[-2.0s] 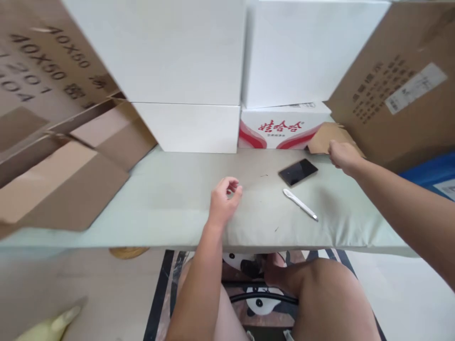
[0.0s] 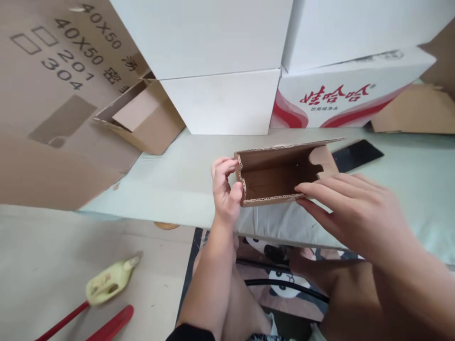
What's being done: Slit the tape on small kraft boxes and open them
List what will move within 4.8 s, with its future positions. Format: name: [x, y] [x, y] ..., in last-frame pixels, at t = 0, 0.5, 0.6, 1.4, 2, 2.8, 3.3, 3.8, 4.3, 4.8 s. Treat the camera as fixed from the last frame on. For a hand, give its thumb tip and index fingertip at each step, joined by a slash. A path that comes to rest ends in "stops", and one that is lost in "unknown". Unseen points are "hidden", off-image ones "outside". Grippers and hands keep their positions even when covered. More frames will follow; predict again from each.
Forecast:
small kraft box: [284, 174] [284, 186] [286, 184] [294, 170] [294, 168] [292, 167] [295, 169] [290, 169] [286, 169] [286, 172]
left hand: [237, 182]/[237, 164] [259, 185]/[251, 158] [265, 182]/[259, 163] unknown
right hand: [304, 198]/[303, 196] [353, 185]/[337, 202] [349, 185]/[334, 196] [364, 168]/[375, 183] [383, 160]/[381, 170] [385, 158]/[380, 170] [385, 159]/[381, 172] [393, 164]/[330, 172] [332, 177]/[369, 132] [323, 202]/[327, 167]

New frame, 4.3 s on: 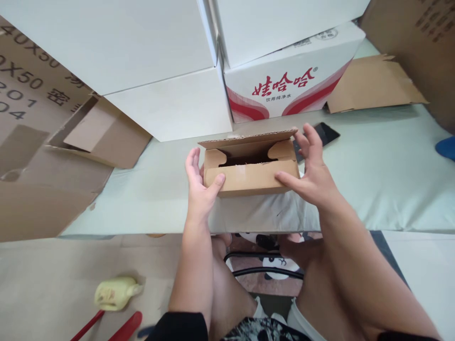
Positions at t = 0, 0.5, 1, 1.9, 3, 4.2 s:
small kraft box: [250, 166] [252, 168] [255, 172] [255, 172] [264, 180] [279, 184]
left hand: [225, 175]/[196, 149] [222, 173]/[217, 162] [223, 190]/[220, 168] [201, 166]/[212, 168] [212, 166]/[218, 175] [243, 200]/[243, 188]
right hand: [274, 173]/[298, 125] [272, 197]/[273, 162] [279, 195]/[277, 162] [296, 151]/[285, 138] [304, 153]/[298, 152] [407, 136]/[404, 144]

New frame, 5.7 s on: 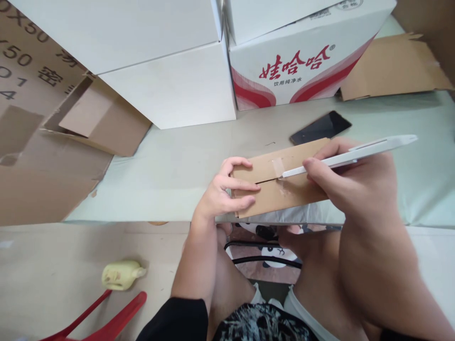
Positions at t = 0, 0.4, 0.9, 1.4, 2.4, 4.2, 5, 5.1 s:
small kraft box: [281, 180] [281, 180] [283, 178] [287, 179] [290, 173] [284, 169] [277, 176] [278, 176]
white utility knife: [348, 156] [344, 154] [345, 154] [340, 150] [390, 119] hidden hidden hidden
left hand: [255, 199]/[259, 191] [256, 199]/[259, 192] [255, 188]/[262, 190] [277, 203]/[285, 187] [241, 176]/[232, 163] [208, 173]/[214, 171] [215, 177]/[232, 184] [211, 179]/[233, 177]
right hand: [302, 160]/[316, 172] [303, 159]/[315, 170] [304, 159]/[316, 170] [304, 162]/[319, 171] [352, 130]/[354, 129] [406, 128]/[345, 153] [316, 135]/[312, 144] [317, 135]/[311, 143]

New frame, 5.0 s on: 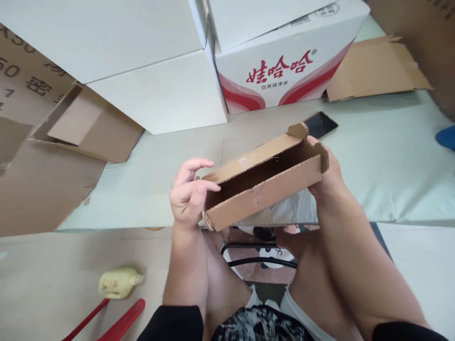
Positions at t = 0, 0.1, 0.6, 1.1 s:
left hand: [199, 184]/[218, 189] [195, 186]/[219, 183] [188, 175]/[214, 170] [200, 176]/[208, 170]

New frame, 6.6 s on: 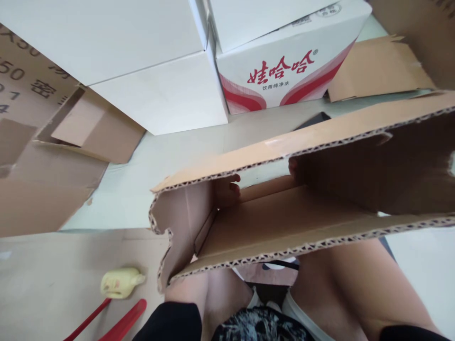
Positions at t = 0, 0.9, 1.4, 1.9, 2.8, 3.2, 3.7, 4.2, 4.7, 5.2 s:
small kraft box: hidden [214, 175] [230, 130] [420, 9] outside [426, 50] [386, 67] [386, 67] hidden hidden
small kraft box: [96, 128] [96, 128] [96, 128] [96, 128] [96, 128] [96, 128] [96, 128] [96, 128] [96, 128] [78, 149]

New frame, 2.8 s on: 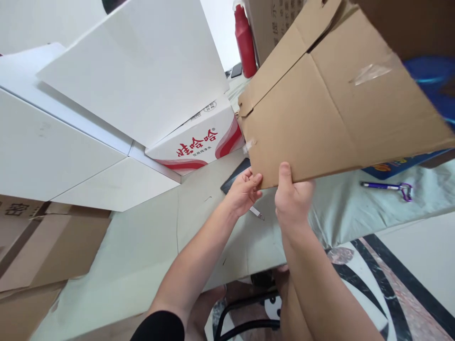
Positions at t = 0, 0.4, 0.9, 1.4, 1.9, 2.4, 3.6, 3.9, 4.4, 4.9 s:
small kraft box: [331, 104] [293, 107] [279, 118] [279, 118] hidden hidden hidden hidden hidden hidden
small kraft box: [53, 244] [53, 244] [53, 244] [53, 244] [53, 244] [63, 244] [193, 281] [220, 264] [220, 285] [219, 270]
left hand: [266, 173]/[262, 171] [258, 147]/[254, 149] [221, 181]/[221, 180] [170, 234]/[178, 234] [83, 290]/[91, 298] [74, 299]/[74, 303] outside [135, 297]/[137, 301] outside/[153, 328] outside/[161, 320]
right hand: [284, 162]/[281, 156] [276, 164]/[280, 156] [270, 169]/[269, 166] [213, 214]/[217, 208] [163, 261]/[169, 251] [32, 319]/[33, 316] outside outside outside outside

